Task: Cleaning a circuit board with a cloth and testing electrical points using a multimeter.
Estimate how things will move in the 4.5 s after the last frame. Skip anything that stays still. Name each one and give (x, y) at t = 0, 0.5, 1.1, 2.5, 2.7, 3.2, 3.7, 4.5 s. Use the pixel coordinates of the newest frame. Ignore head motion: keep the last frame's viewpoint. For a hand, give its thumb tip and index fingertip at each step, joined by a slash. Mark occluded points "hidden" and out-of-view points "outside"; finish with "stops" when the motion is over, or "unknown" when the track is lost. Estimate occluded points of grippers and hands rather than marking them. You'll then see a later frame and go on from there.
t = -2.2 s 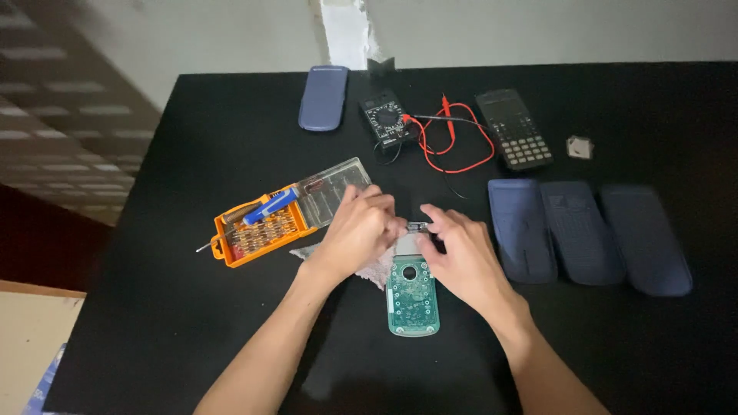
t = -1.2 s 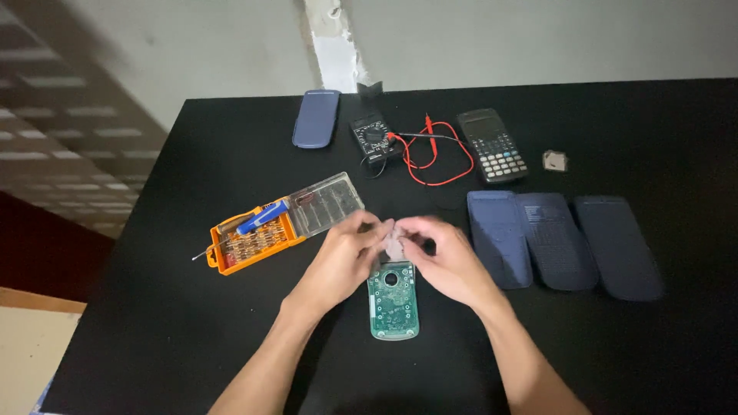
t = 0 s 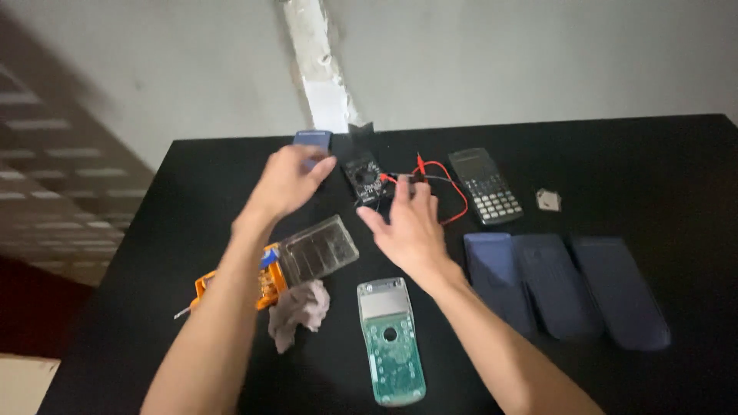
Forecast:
black digital multimeter: (364, 178) (366, 174) (438, 280) (437, 299) (436, 299) (436, 300) (434, 299) (428, 319)
red test probe: (421, 167) (421, 167) (421, 167) (421, 167) (421, 167) (457, 208) (494, 250) (572, 233)
black test probe: (424, 176) (424, 176) (424, 176) (424, 176) (424, 176) (444, 216) (463, 255) (532, 218)
dark blue calculator back cover: (499, 280) (499, 280) (499, 280) (540, 274) (537, 273) (549, 312) stops
left hand: (336, 163)/(329, 163) (351, 144)/(347, 151) (436, 236)/(410, 261) (412, 264)/(422, 260) (413, 264)/(423, 261) (413, 264)/(425, 258) (415, 263)/(425, 257) (439, 254)/(434, 264)
right hand: (364, 207)/(399, 178) (358, 200)/(395, 166) (417, 312)/(469, 276) (512, 267)/(564, 244) (512, 265)/(566, 242) (468, 276)/(469, 265) (484, 276)/(495, 268) (567, 271)/(572, 252)

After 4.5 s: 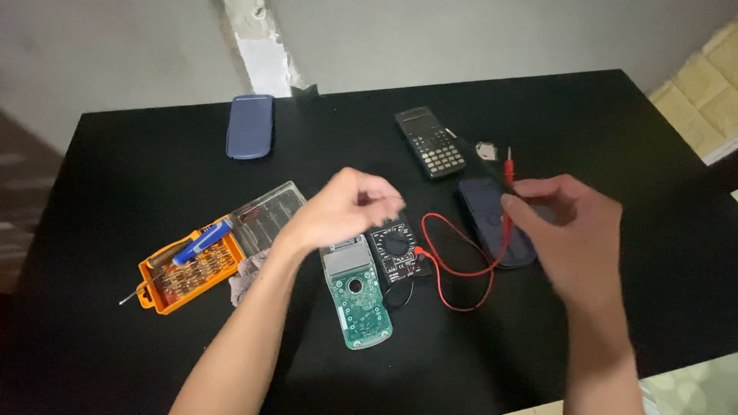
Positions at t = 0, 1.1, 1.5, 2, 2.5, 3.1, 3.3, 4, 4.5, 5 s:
black digital multimeter: (397, 247) (397, 247) (397, 247) (397, 247) (393, 246) (416, 219) stops
red test probe: (509, 178) (472, 205) (457, 220) (403, 230) (411, 213) (419, 189) (414, 196) (399, 224) (390, 224) (381, 237)
black test probe: (476, 161) (415, 182) (393, 168) (329, 176) (280, 249) (290, 248) (287, 236) (214, 293) (301, 236) (302, 235)
left hand: (397, 205)/(393, 215) (419, 173)/(431, 170) (409, 169)/(418, 170) (355, 188)/(377, 177) (286, 259)/(312, 253) (283, 258)/(301, 250) (277, 255)/(301, 238) (179, 329)/(197, 297) (292, 251)/(300, 251) (293, 248)/(300, 252)
right hand: (507, 204)/(511, 188) (478, 235)/(467, 217) (451, 258)/(443, 245) (393, 262)/(394, 251) (382, 270)/(405, 234) (416, 209)/(418, 202) (426, 209)/(419, 195) (412, 229)/(395, 220) (396, 226)/(387, 223) (391, 243)/(390, 240)

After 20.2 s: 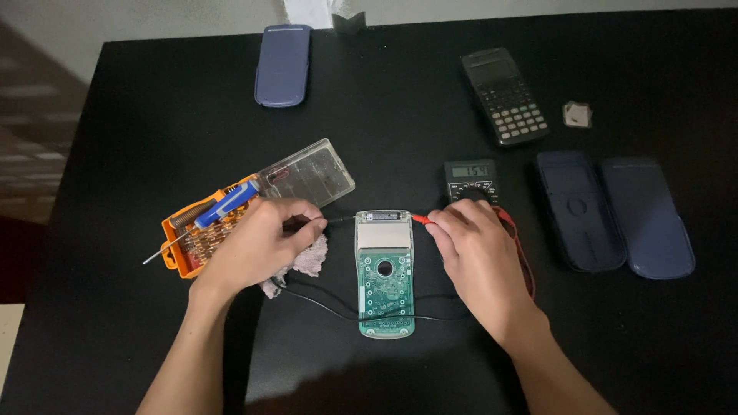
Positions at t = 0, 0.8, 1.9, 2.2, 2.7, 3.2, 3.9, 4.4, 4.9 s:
red test probe: (422, 219) (422, 219) (509, 167) (516, 185) (439, 209) (393, 198) (249, 159) (111, 161) (116, 157)
black test probe: (337, 219) (337, 219) (312, 182) (357, 155) (424, 197) (382, 175) (203, 129) (56, 145) (62, 142)
left hand: (320, 225)/(328, 229) (320, 226)/(328, 230) (306, 195)/(312, 209) (350, 184)/(357, 185) (428, 221)/(430, 214) (394, 201)/(392, 186) (257, 174)/(262, 142) (111, 170)/(101, 141) (115, 158)/(116, 137)
right hand: (429, 229)/(430, 216) (428, 230)/(429, 216) (510, 183)/(511, 163) (516, 194)/(504, 182) (435, 238)/(434, 200) (406, 263)/(411, 232) (427, 263)/(421, 245) (464, 258)/(481, 256) (474, 328)/(435, 264)

